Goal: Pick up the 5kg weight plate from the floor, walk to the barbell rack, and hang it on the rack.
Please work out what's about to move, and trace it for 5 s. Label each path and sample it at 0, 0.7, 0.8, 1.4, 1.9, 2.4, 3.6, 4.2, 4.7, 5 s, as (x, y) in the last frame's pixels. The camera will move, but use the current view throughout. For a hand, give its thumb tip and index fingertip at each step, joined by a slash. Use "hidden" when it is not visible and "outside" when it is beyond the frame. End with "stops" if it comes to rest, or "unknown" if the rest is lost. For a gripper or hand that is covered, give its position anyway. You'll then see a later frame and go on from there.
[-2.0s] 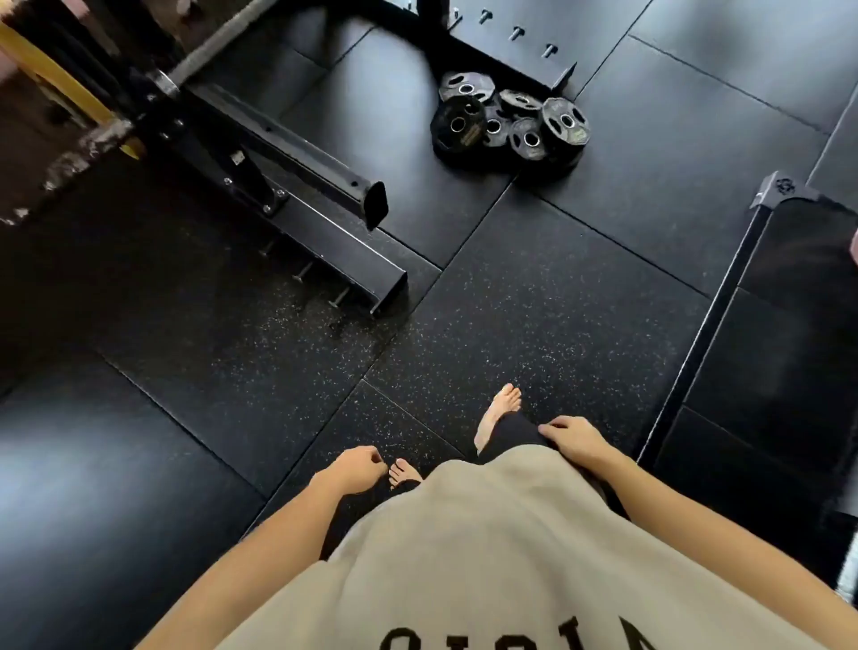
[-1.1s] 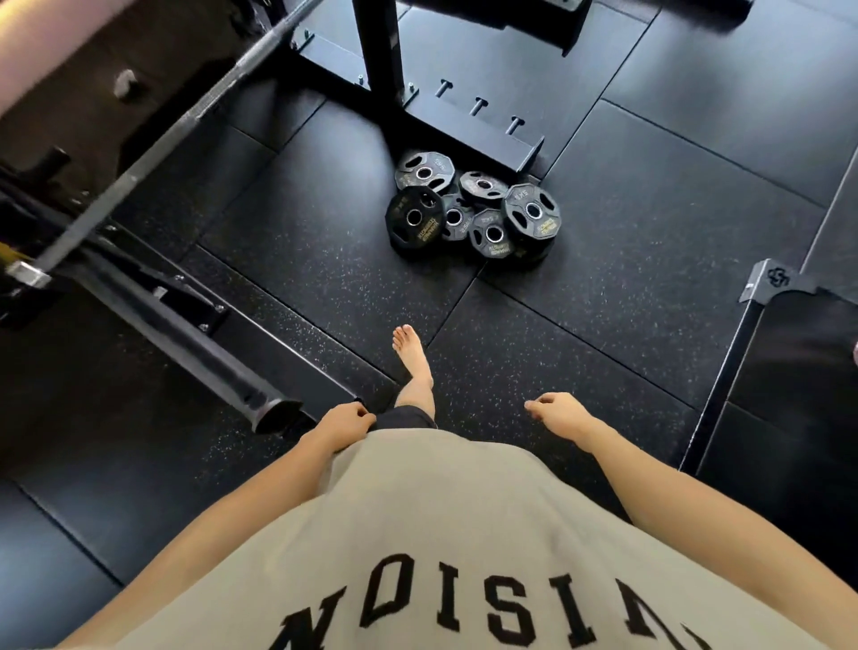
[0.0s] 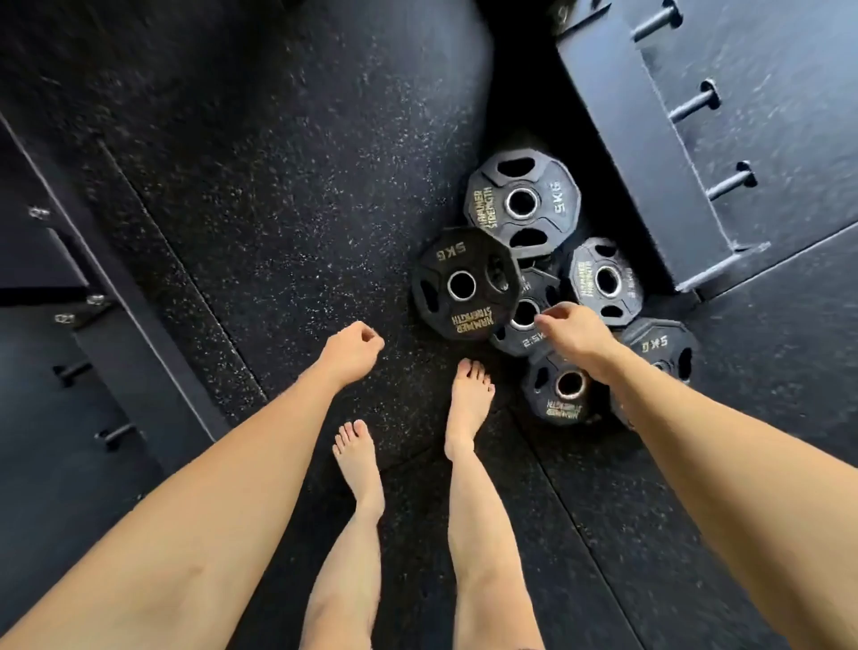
black 5kg weight plate: (463, 284) (462, 283) (460, 286) (382, 300) hidden hidden hidden hidden hidden hidden
left hand: (380, 337)/(379, 342) (431, 300)/(409, 291) (427, 301)/(405, 292) (288, 320)/(288, 295) unknown
right hand: (533, 314)/(536, 323) (503, 276)/(513, 272) (503, 279)/(511, 278) (482, 312)/(482, 290) unknown

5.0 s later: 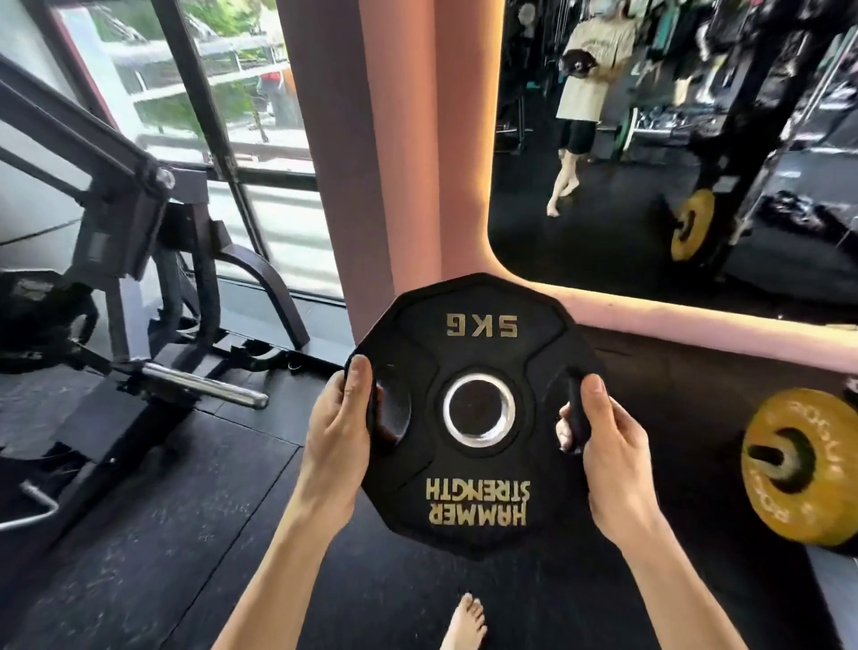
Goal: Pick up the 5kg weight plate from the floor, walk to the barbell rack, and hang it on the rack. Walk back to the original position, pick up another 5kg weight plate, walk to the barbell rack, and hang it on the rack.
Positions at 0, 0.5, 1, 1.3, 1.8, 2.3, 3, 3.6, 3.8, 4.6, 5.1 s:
black 5kg weight plate: (479, 410) (491, 218) (552, 134) (631, 110) (793, 36) outside outside outside outside outside hidden
left hand: (363, 358)/(389, 392) (435, 184)/(442, 211) (536, 117)/(540, 135) (633, 90)/(636, 117) (811, 17)/(801, 48) outside outside outside outside outside (732, 318)/(723, 325)
right hand: (592, 375)/(563, 426) (561, 208)/(542, 240) (614, 152)/(603, 165) (702, 122)/(692, 147) outside/(856, 79) outside outside outside outside outside (707, 359)/(689, 366)

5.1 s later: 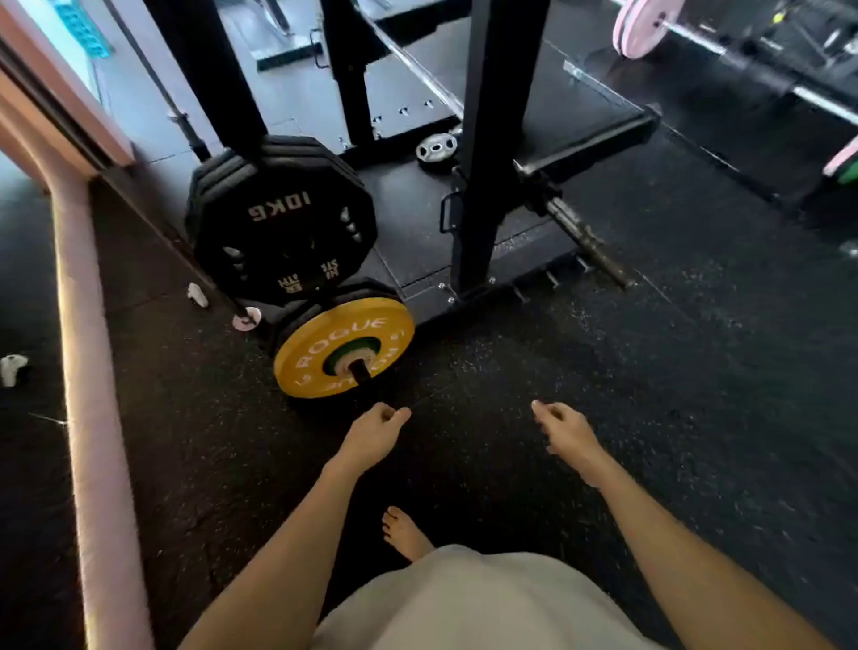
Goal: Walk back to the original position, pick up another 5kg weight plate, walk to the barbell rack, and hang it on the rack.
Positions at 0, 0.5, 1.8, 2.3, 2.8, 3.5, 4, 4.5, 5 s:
left hand: (414, 415)/(405, 425) (568, 553)/(558, 561) (770, 282)/(757, 289) unknown
right hand: (538, 410)/(537, 427) outside outside outside (829, 114)/(833, 115) (705, 36)/(707, 40) outside/(602, 2) (525, 47)/(529, 51) (495, 111)/(495, 109)

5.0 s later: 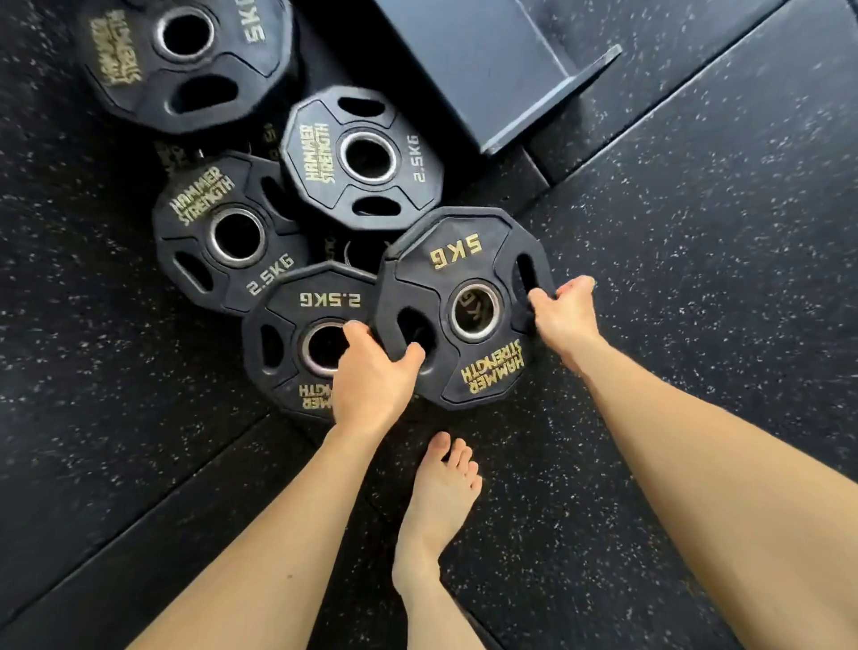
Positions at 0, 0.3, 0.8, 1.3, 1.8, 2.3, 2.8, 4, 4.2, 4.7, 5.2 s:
black 5kg weight plate: (471, 308) (469, 311) (407, 407) hidden hidden hidden hidden hidden hidden hidden hidden
left hand: (415, 343)/(374, 337) (411, 348)/(371, 330) (246, 447)/(202, 379) unknown
right hand: (531, 295)/(556, 292) (522, 312)/(524, 291) (549, 413)/(550, 398) unknown

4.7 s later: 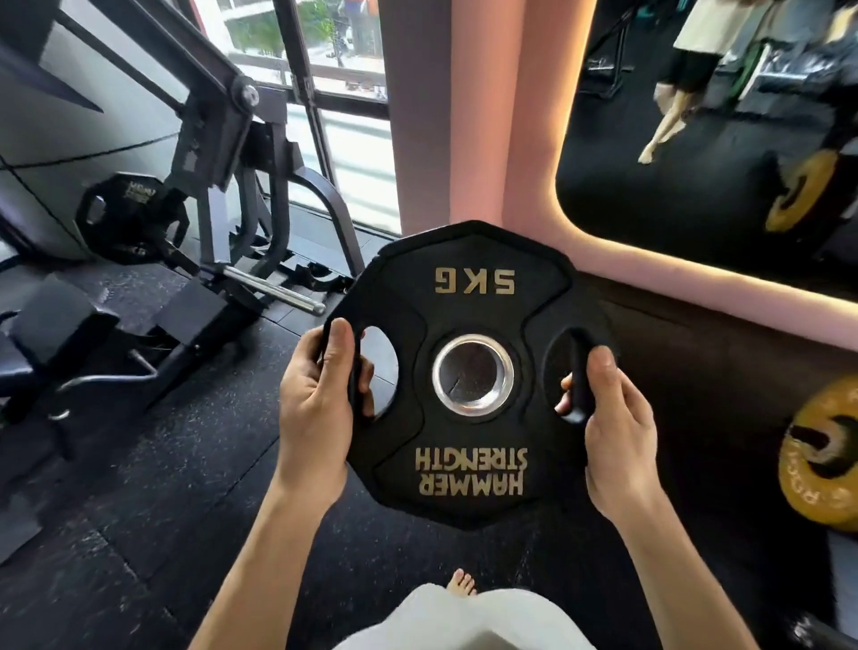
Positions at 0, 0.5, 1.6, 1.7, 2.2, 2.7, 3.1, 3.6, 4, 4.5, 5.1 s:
black 5kg weight plate: (472, 375) (501, 182) (797, 98) (833, 93) outside outside outside outside outside outside hidden
left hand: (343, 323)/(361, 351) (440, 136)/(446, 159) (789, 29)/(777, 57) (834, 18)/(821, 45) outside outside outside outside outside outside (845, 271)/(830, 270)
right hand: (610, 352)/(560, 389) (583, 170)/(558, 204) (853, 89)/(840, 112) outside outside outside outside outside outside outside outside/(849, 336)

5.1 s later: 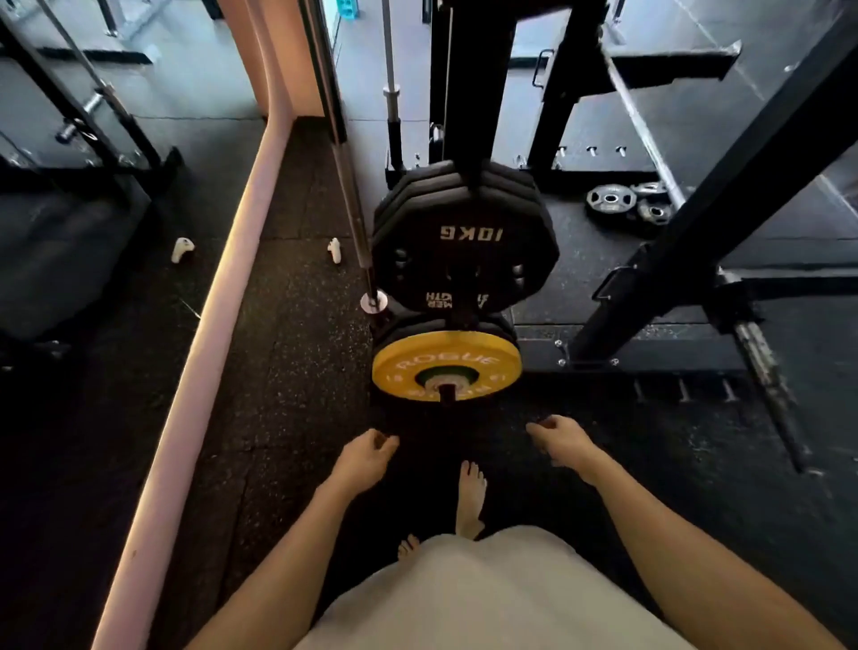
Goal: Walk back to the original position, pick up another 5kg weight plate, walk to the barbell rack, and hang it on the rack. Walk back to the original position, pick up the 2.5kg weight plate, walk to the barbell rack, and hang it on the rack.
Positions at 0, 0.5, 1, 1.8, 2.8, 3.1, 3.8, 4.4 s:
left hand: (397, 444)/(391, 458) (408, 602)/(393, 604) (618, 622)/(596, 609) outside unknown
right hand: (528, 432)/(536, 447) (599, 611)/(604, 630) outside outside outside outside outside outside

